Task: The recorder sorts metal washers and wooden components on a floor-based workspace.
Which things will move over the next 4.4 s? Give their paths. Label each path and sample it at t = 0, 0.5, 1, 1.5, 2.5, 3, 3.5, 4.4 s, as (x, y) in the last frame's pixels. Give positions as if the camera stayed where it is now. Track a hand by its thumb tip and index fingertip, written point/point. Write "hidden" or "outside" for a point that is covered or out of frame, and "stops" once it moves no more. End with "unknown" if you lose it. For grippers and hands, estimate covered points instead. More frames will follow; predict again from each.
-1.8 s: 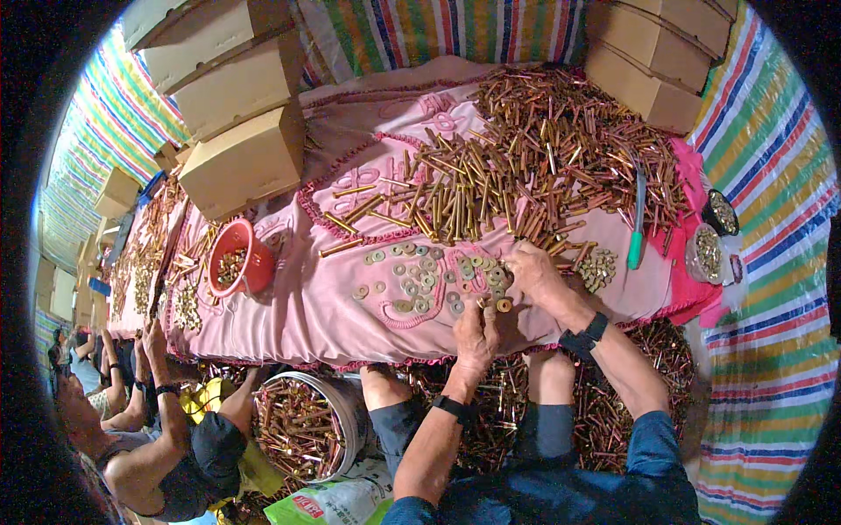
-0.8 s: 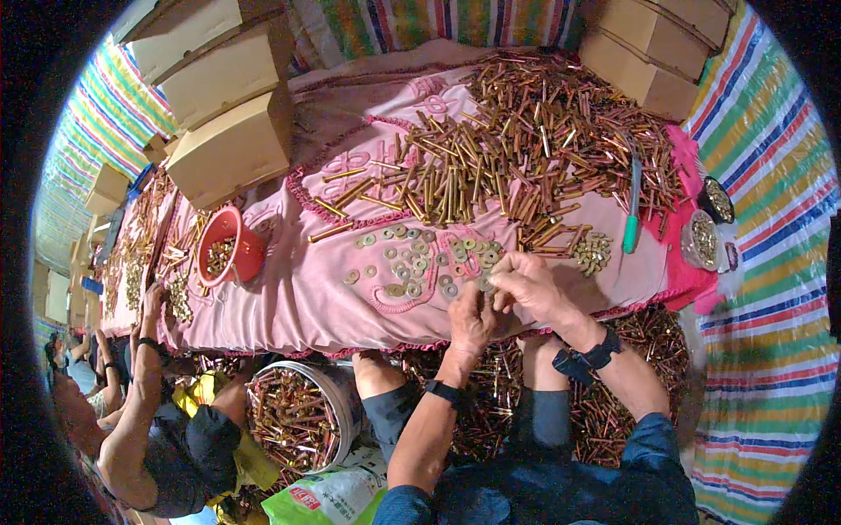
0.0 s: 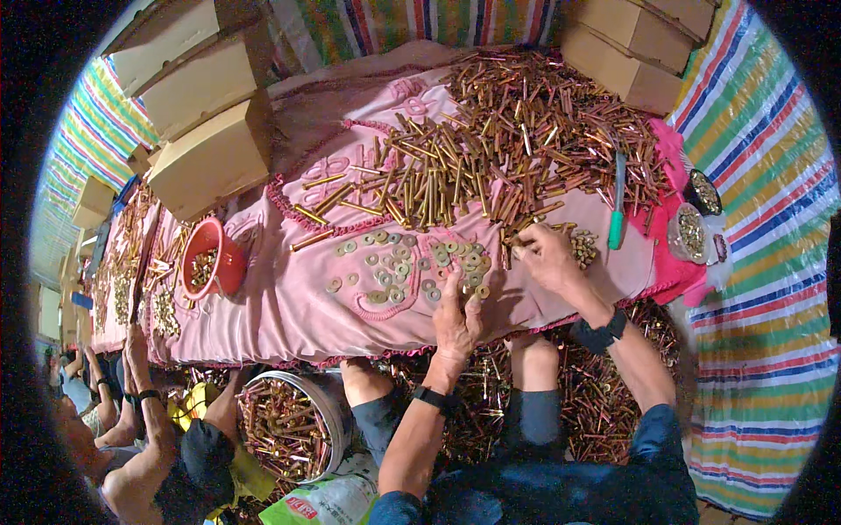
left hand: (472, 293)/(457, 267) (474, 292)/(469, 274) (462, 296)/(455, 282) (465, 291)/(460, 278) (473, 301)/(465, 275) (470, 307)/(466, 279) (468, 310)/(465, 290) (466, 307)/(463, 291)
right hand: (516, 250)/(519, 240) (479, 273)/(479, 248) (530, 270)/(529, 266) (559, 255)/(568, 250) (477, 288)/(470, 273) (474, 288)/(467, 275) (474, 291)/(467, 278) (467, 293)/(468, 280)

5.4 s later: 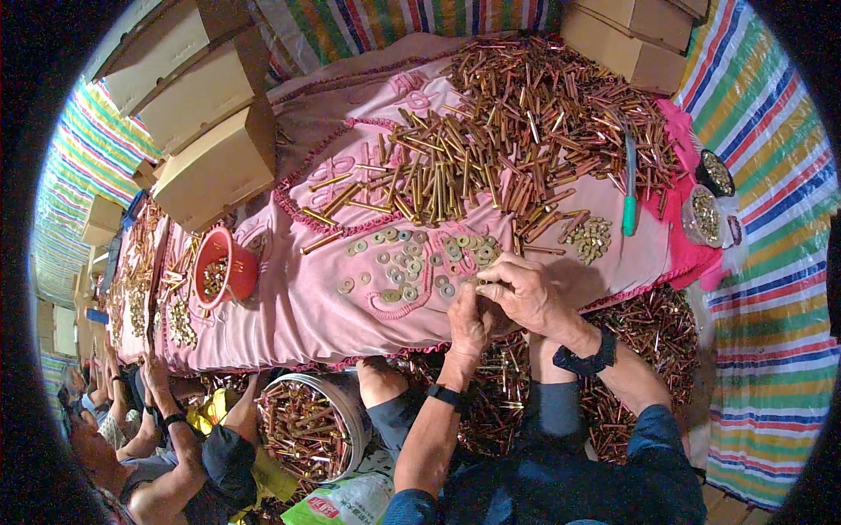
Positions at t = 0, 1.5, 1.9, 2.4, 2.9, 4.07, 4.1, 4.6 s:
brass-colored expansion bolt: (480, 286) (509, 308) hidden hidden hidden hidden hidden hidden
flat metal washer: hidden hidden hidden hidden (495, 264) (481, 276) (482, 276) (478, 281)
left hand: (484, 302)/(481, 287) (496, 295)/(491, 304) (477, 282)/(484, 290) (477, 278)/(478, 282) (488, 288)/(482, 283) (487, 289)/(482, 287) (487, 289)/(482, 288) (488, 287)/(471, 265)
right hand: (484, 290)/(484, 277) (502, 224)/(512, 235) (494, 203)/(508, 211) (493, 246)/(493, 233) (503, 268)/(499, 263) (491, 269)/(490, 263) (489, 270)/(489, 264) (544, 257)/(548, 247)

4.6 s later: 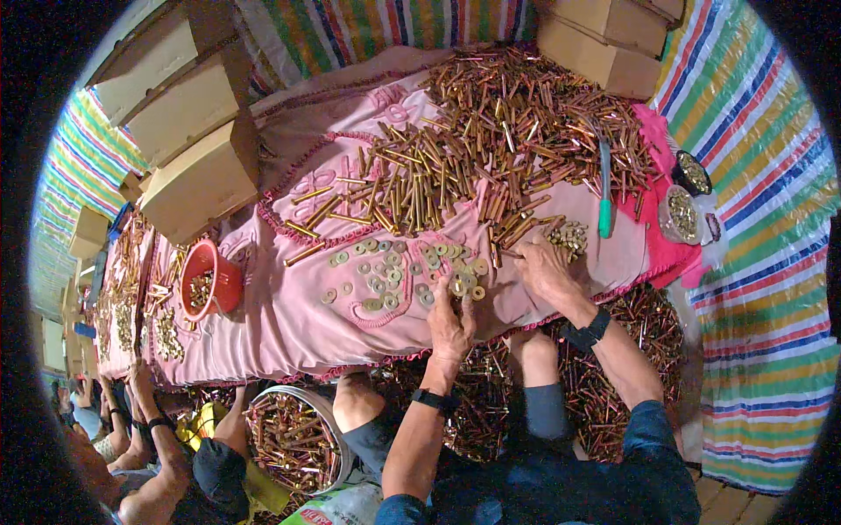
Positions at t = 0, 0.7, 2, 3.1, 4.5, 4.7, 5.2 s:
brass-colored expansion bolt: (456, 297) (460, 291) (451, 294) (437, 295) (463, 291) stops
left hand: (467, 293)/(450, 271) (466, 295)/(456, 279) (457, 300)/(448, 281) (445, 292)/(442, 294) (467, 305)/(460, 296) stops
right hand: (522, 262)/(526, 253) (470, 290)/(476, 285) (459, 288)/(466, 266) (535, 249)/(541, 248) (468, 291)/(467, 282) (471, 287)/(470, 279) (466, 285)/(462, 273)

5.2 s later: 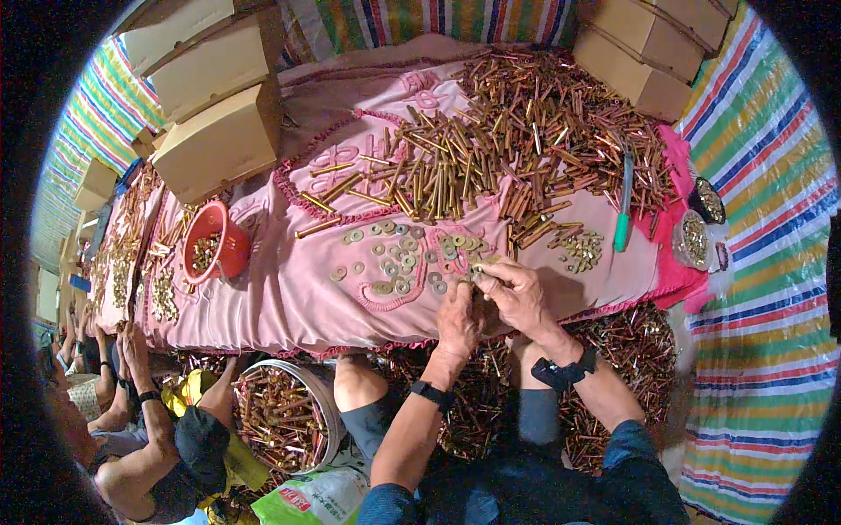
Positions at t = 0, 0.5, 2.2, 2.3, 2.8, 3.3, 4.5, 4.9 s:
brass-colored expansion bolt: (473, 280) (479, 280) (469, 288) (474, 285) (472, 296) (500, 315) hidden hidden
left hand: (478, 300)/(473, 287) (479, 303)/(473, 291) (480, 306)/(477, 290) (479, 304)/(475, 292) (476, 307)/(474, 295) (485, 326)/(492, 304) (466, 297)/(464, 289) (475, 290)/(473, 281)
right hand: (480, 279)/(478, 268) (482, 283)/(484, 273) (479, 288)/(484, 274) (477, 289)/(485, 278) (473, 292)/(490, 280) (462, 213)/(478, 215) (479, 196)/(488, 201) (525, 265)/(523, 258)

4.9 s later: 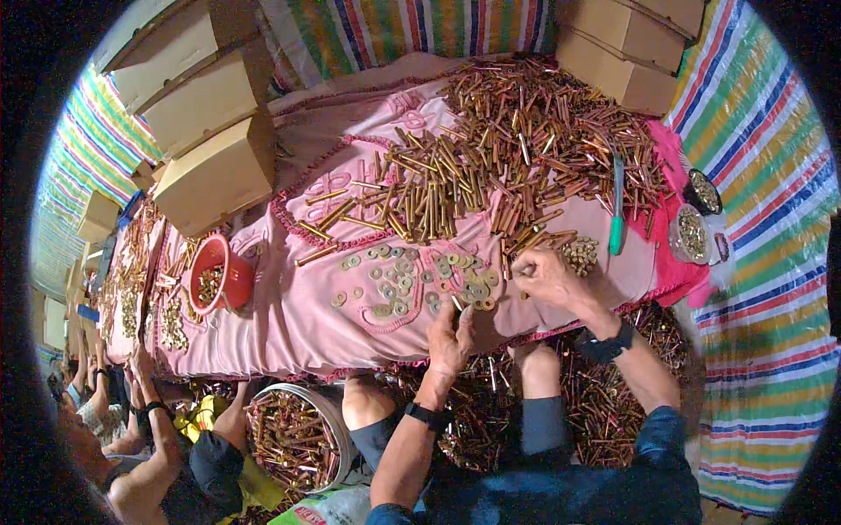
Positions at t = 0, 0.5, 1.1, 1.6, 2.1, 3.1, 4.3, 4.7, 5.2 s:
brass-colored metal sleeve: (515, 272) (474, 286) (473, 293) hidden hidden hidden (472, 299) (473, 300) (467, 294)
left hand: (470, 308)/(467, 298) (471, 312)/(467, 312) (473, 317)/(467, 305) (470, 313)/(462, 305) (457, 310)/(453, 302) (474, 327)/(465, 295) (474, 323)/(467, 318) (473, 323)/(468, 308) (481, 324)/(471, 308)
right hand: (517, 279)/(515, 271) (482, 260)/(482, 252) (462, 297)/(469, 281) (493, 277)/(492, 272) (472, 272)/(476, 266) (476, 288)/(472, 277) (479, 283)/(480, 278) (475, 285)/(478, 280) (466, 288)/(471, 277)

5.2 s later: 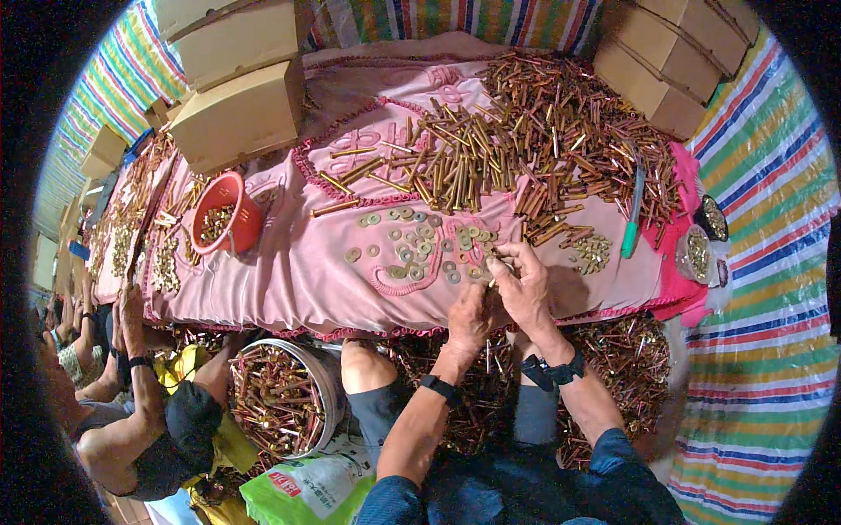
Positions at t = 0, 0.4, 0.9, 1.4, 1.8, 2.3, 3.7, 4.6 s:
brass-colored metal sleeve: (491, 266) (479, 268) (485, 264) (508, 264) (505, 267) hidden hidden hidden
right hand: (492, 260)/(497, 250) (492, 258)/(494, 253) (499, 262)/(503, 256) (528, 254)/(531, 253) (527, 248)/(531, 245) (502, 276)/(508, 263) (505, 274)/(496, 263) (496, 284)/(496, 270)

